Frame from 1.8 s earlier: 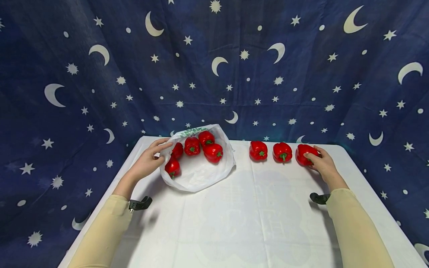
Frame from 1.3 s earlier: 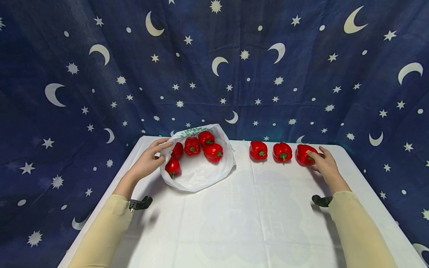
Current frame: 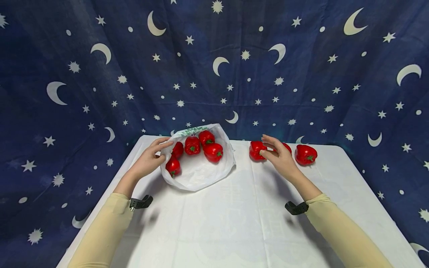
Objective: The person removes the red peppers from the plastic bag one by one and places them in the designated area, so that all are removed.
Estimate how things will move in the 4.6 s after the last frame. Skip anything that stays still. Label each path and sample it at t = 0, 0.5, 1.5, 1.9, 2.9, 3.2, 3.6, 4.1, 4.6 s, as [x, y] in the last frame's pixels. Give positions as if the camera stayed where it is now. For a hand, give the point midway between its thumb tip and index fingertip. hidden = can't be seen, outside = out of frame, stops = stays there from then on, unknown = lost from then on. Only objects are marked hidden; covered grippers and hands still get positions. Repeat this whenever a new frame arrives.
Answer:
red bell pepper: [213, 152] [213, 152] [213, 151] [213, 152] [211, 156] [211, 155] [211, 157] [217, 159] [242, 159]
right hand: [264, 143] [240, 150] [215, 148] [217, 147] [212, 151] [211, 151] [211, 152] [219, 155] [245, 156]

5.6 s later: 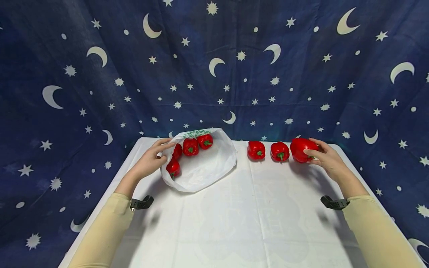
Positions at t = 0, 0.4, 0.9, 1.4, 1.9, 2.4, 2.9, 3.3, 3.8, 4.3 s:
red bell pepper: [304, 150] [319, 148] [331, 151] [329, 154] [326, 154] stops
right hand: [309, 144] [326, 142] [339, 146] [341, 151] [338, 152] [340, 152] [350, 150] [344, 138] [301, 133] [262, 145]

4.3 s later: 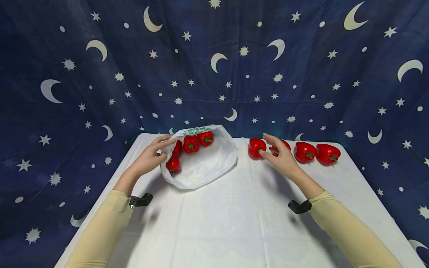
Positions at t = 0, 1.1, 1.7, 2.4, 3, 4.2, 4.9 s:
right hand: [263, 143] [203, 158] [186, 157] [177, 158] [174, 160] [184, 161] [180, 160]

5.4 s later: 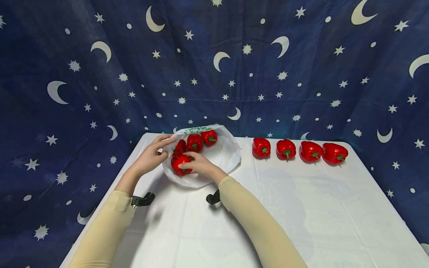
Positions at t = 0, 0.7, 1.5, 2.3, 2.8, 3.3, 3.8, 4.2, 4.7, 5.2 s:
red bell pepper: [182, 165] [187, 163] [213, 163] [246, 170] [259, 171] [264, 174] stops
right hand: [181, 160] [187, 159] [215, 160] [249, 166] [263, 167] [267, 170] [268, 170] [268, 170] [270, 170] [279, 160]

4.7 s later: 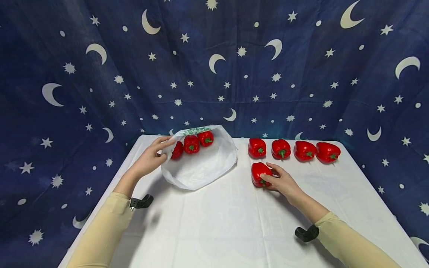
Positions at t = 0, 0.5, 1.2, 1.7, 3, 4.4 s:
left hand: [171, 148] [170, 146] [167, 137] [166, 135] [175, 136] [175, 134]
right hand: [266, 169] [274, 159] [227, 159] [210, 151] [208, 138] [208, 140]

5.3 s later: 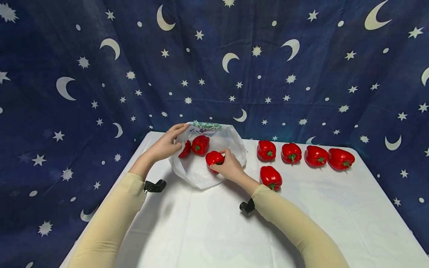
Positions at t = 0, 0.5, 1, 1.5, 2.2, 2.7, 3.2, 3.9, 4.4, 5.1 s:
red bell pepper: [214, 161] [215, 163] [215, 163] [215, 163] [218, 160] [242, 155] [275, 158] [299, 177] stops
right hand: [217, 160] [216, 157] [215, 156] [216, 156] [219, 154] [244, 149] [280, 152] [304, 170] stops

